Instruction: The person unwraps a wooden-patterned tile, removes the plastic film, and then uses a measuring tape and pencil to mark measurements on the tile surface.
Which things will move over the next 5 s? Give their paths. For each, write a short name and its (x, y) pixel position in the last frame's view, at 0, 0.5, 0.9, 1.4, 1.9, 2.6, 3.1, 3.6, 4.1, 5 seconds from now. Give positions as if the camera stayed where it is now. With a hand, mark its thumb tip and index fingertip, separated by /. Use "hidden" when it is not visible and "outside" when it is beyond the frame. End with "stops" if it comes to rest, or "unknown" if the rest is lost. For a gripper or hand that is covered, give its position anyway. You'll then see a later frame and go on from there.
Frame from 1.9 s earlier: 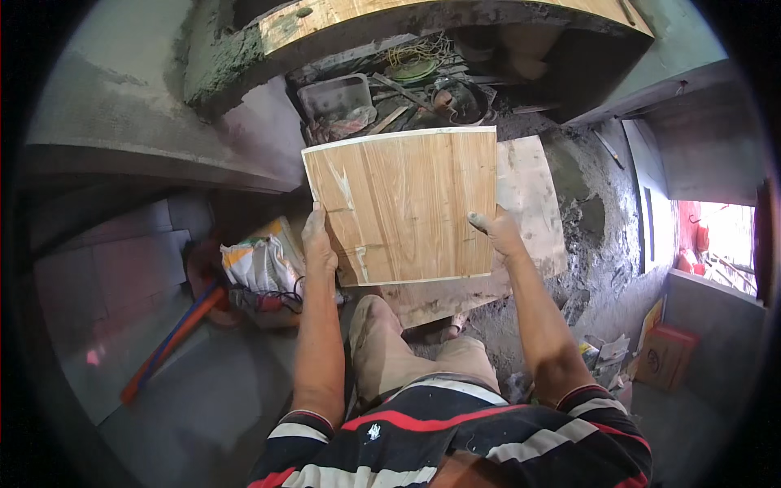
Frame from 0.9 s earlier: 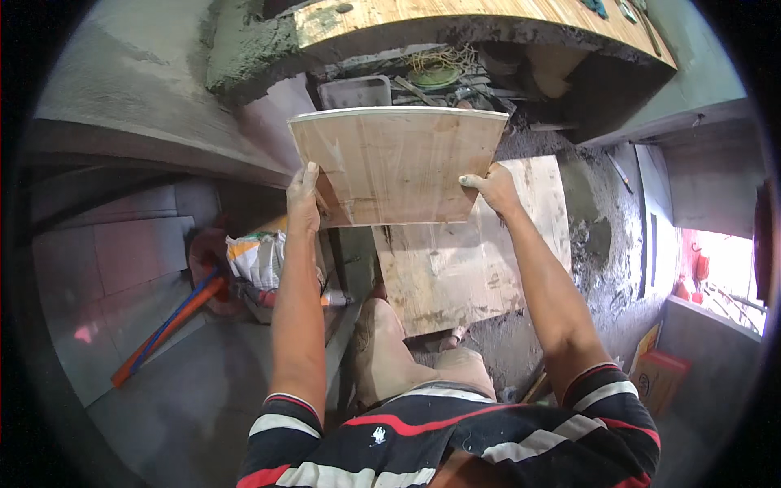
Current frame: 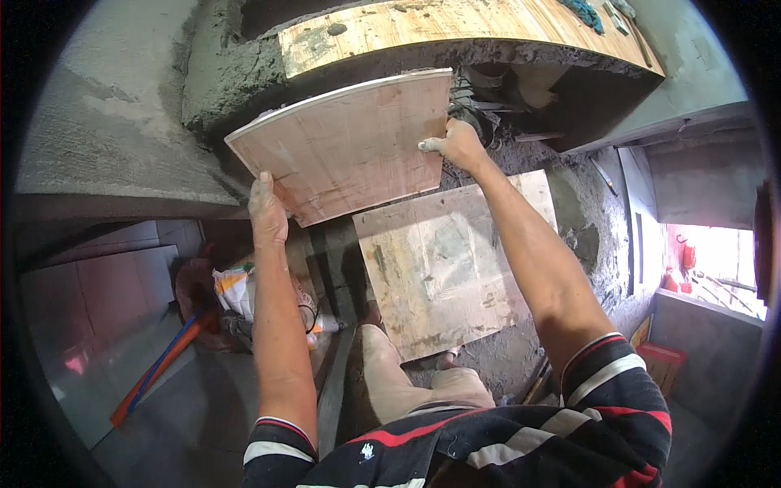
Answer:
small cut wood-patterned tile: (351, 149) (372, 203) (409, 277) (425, 298) (421, 275) (432, 305) (377, 257) (319, 197) (315, 166) (317, 168)
left hand: (263, 173)/(274, 168) (285, 210)/(294, 206) (326, 270)/(334, 274) (353, 287)/(361, 291) (341, 269)/(342, 267) (366, 345)/(337, 326) (328, 300)/(325, 286) (300, 214)/(293, 216) (305, 179)/(298, 185) (308, 201)/(305, 193)
right hand: (423, 145)/(432, 132) (440, 188)/(443, 177) (459, 239)/(446, 240) (484, 294)/(461, 287) (491, 281)/(487, 281) (513, 273)/(504, 276) (445, 212)/(442, 203) (503, 330)/(504, 320) (522, 383)/(522, 386) (511, 377)/(510, 381)

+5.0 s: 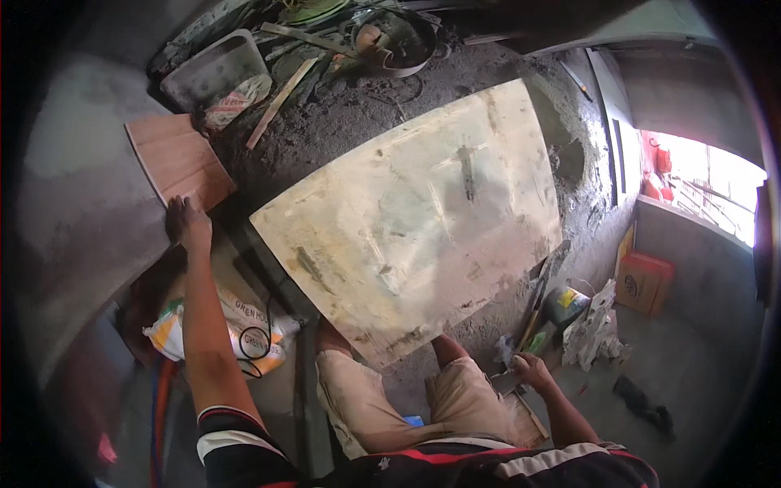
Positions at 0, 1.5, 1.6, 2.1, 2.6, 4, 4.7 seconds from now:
left hand: (194, 204)/(185, 196) (393, 405)/(379, 398) (396, 406)/(384, 400) (423, 380)/(423, 376) (464, 431)/(453, 414) (528, 403)/(525, 394) (555, 391)/(554, 383)
right hand: (518, 359)/(516, 359) (528, 407)/(526, 403) (524, 422)/(520, 419) (486, 437)/(483, 433) (515, 415)/(514, 413) (485, 450)/(480, 448) (489, 451)/(488, 451)

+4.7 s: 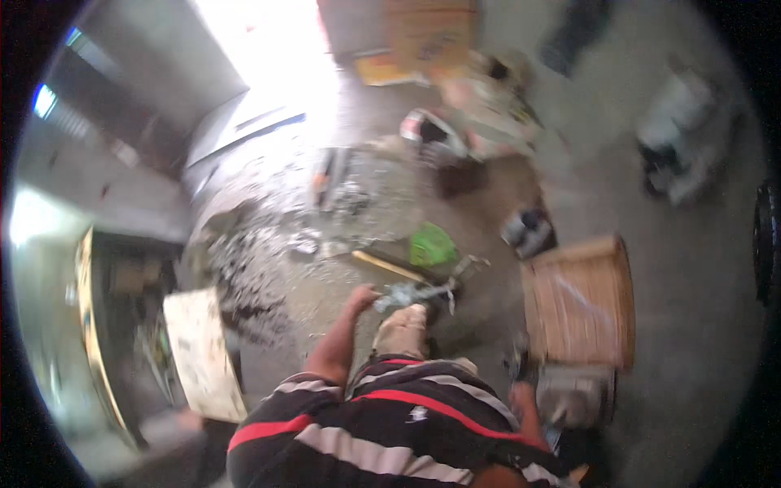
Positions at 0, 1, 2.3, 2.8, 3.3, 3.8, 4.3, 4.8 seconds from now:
left hand: (382, 296)/(377, 290) (457, 388)/(453, 389) (368, 400)/(365, 399) (414, 328)/(402, 325) (459, 285)/(447, 280) (455, 293)/(444, 290) (460, 296)/(450, 290) (491, 278)/(483, 271)
right hand: (510, 393)/(514, 393) (530, 266)/(530, 267) (525, 328)/(523, 332) (603, 286)/(600, 285) (621, 288)/(620, 285) (615, 288)/(624, 279) stops

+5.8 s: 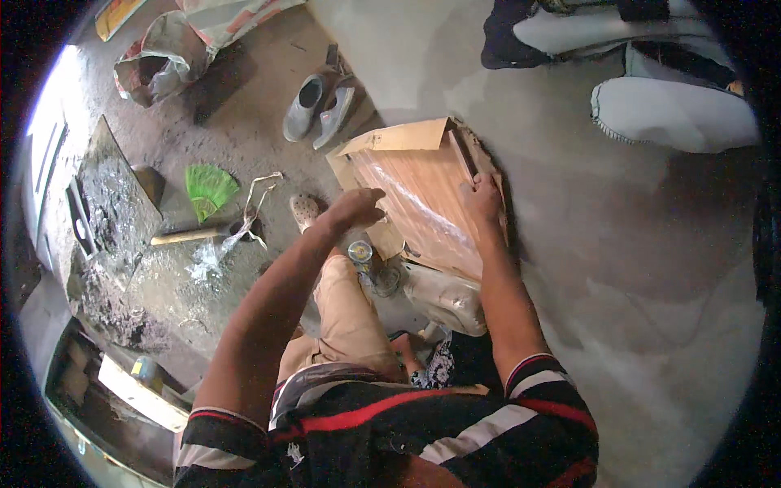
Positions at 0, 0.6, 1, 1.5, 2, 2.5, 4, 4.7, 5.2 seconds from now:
large wood-patterned tile: (423, 204) (423, 207) (415, 218) (428, 220) (422, 216) (423, 225) (133, 466) (128, 421) (137, 409)
clear plastic film: (412, 207) (412, 207) (412, 207) (420, 228) (414, 224) (402, 241) (170, 484) (156, 436) (160, 427)
left hand: (380, 212)/(383, 192) (451, 162)/(454, 152) (439, 172)/(439, 162) (439, 155)/(436, 154) (429, 164)/(427, 154) (435, 217)/(439, 189) unknown
right hand: (463, 185)/(475, 181) (456, 185)/(468, 183) (452, 240)/(467, 231) (455, 230)/(471, 230) (452, 232)/(465, 231) (452, 280)/(475, 256) outside unknown

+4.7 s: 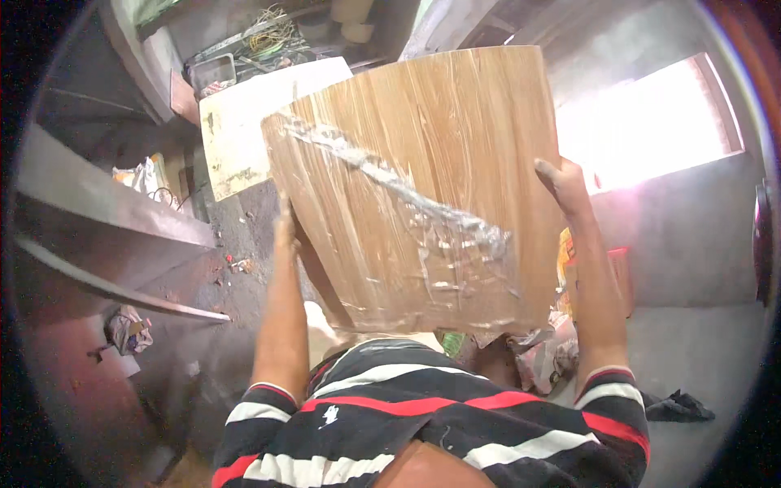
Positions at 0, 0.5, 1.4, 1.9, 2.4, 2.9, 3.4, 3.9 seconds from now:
large wood-patterned tile: (421, 195) (403, 186) (403, 189) (393, 188) (388, 178) (387, 183) (383, 179) (384, 175)
clear plastic film: (397, 220) (373, 209) (373, 212) (370, 211) (364, 203) stops
left hand: (285, 190)/(303, 196) (279, 138)/(272, 147) (294, 161)/(290, 167) (287, 183)/(281, 179) (294, 176)/(287, 173) (298, 186)/(292, 184) (292, 191)/(286, 189) (294, 189)/(280, 186)
right hand: (540, 157)/(538, 156) (514, 163)/(512, 166) (489, 169)/(490, 173) (476, 166)/(473, 171) (474, 159)/(471, 163) (469, 161)/(466, 166) (465, 155)/(465, 159) (462, 153)/(462, 157)

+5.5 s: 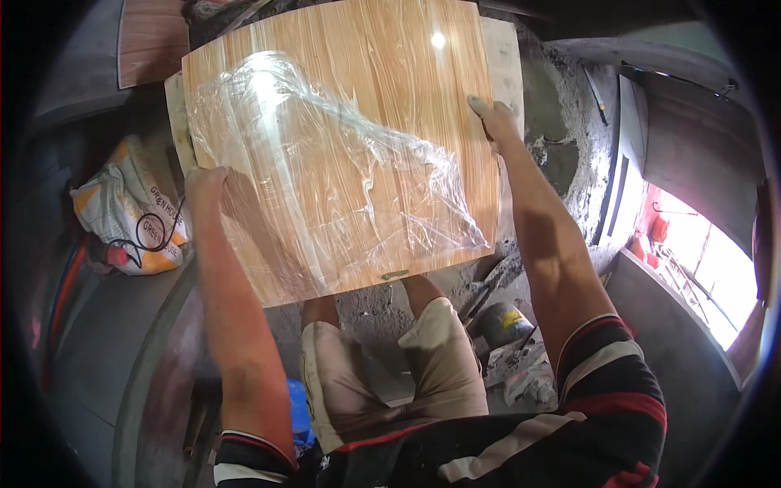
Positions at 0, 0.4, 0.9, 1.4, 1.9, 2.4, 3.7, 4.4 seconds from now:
large wood-patterned tile: (349, 149) (347, 142) (347, 141) (347, 143) (348, 132) stops
clear plastic film: (330, 171) (331, 165) (331, 163) (340, 184) (347, 314) (507, 380) (542, 318) (540, 319)
left hand: (220, 167)/(212, 174) (236, 159)/(217, 162) (249, 156)/(209, 156) (251, 154)/(211, 154) (393, 286)/(389, 266) (519, 421)/(523, 398) (255, 369)/(251, 350) (286, 416)/(279, 400)
right hand: (471, 100)/(480, 108) (468, 98)/(481, 111) (468, 91)/(489, 103) (365, 217)/(364, 214) (379, 385)/(380, 382) (537, 345)/(490, 329) (560, 308)/(563, 291) (550, 319)/(549, 313)

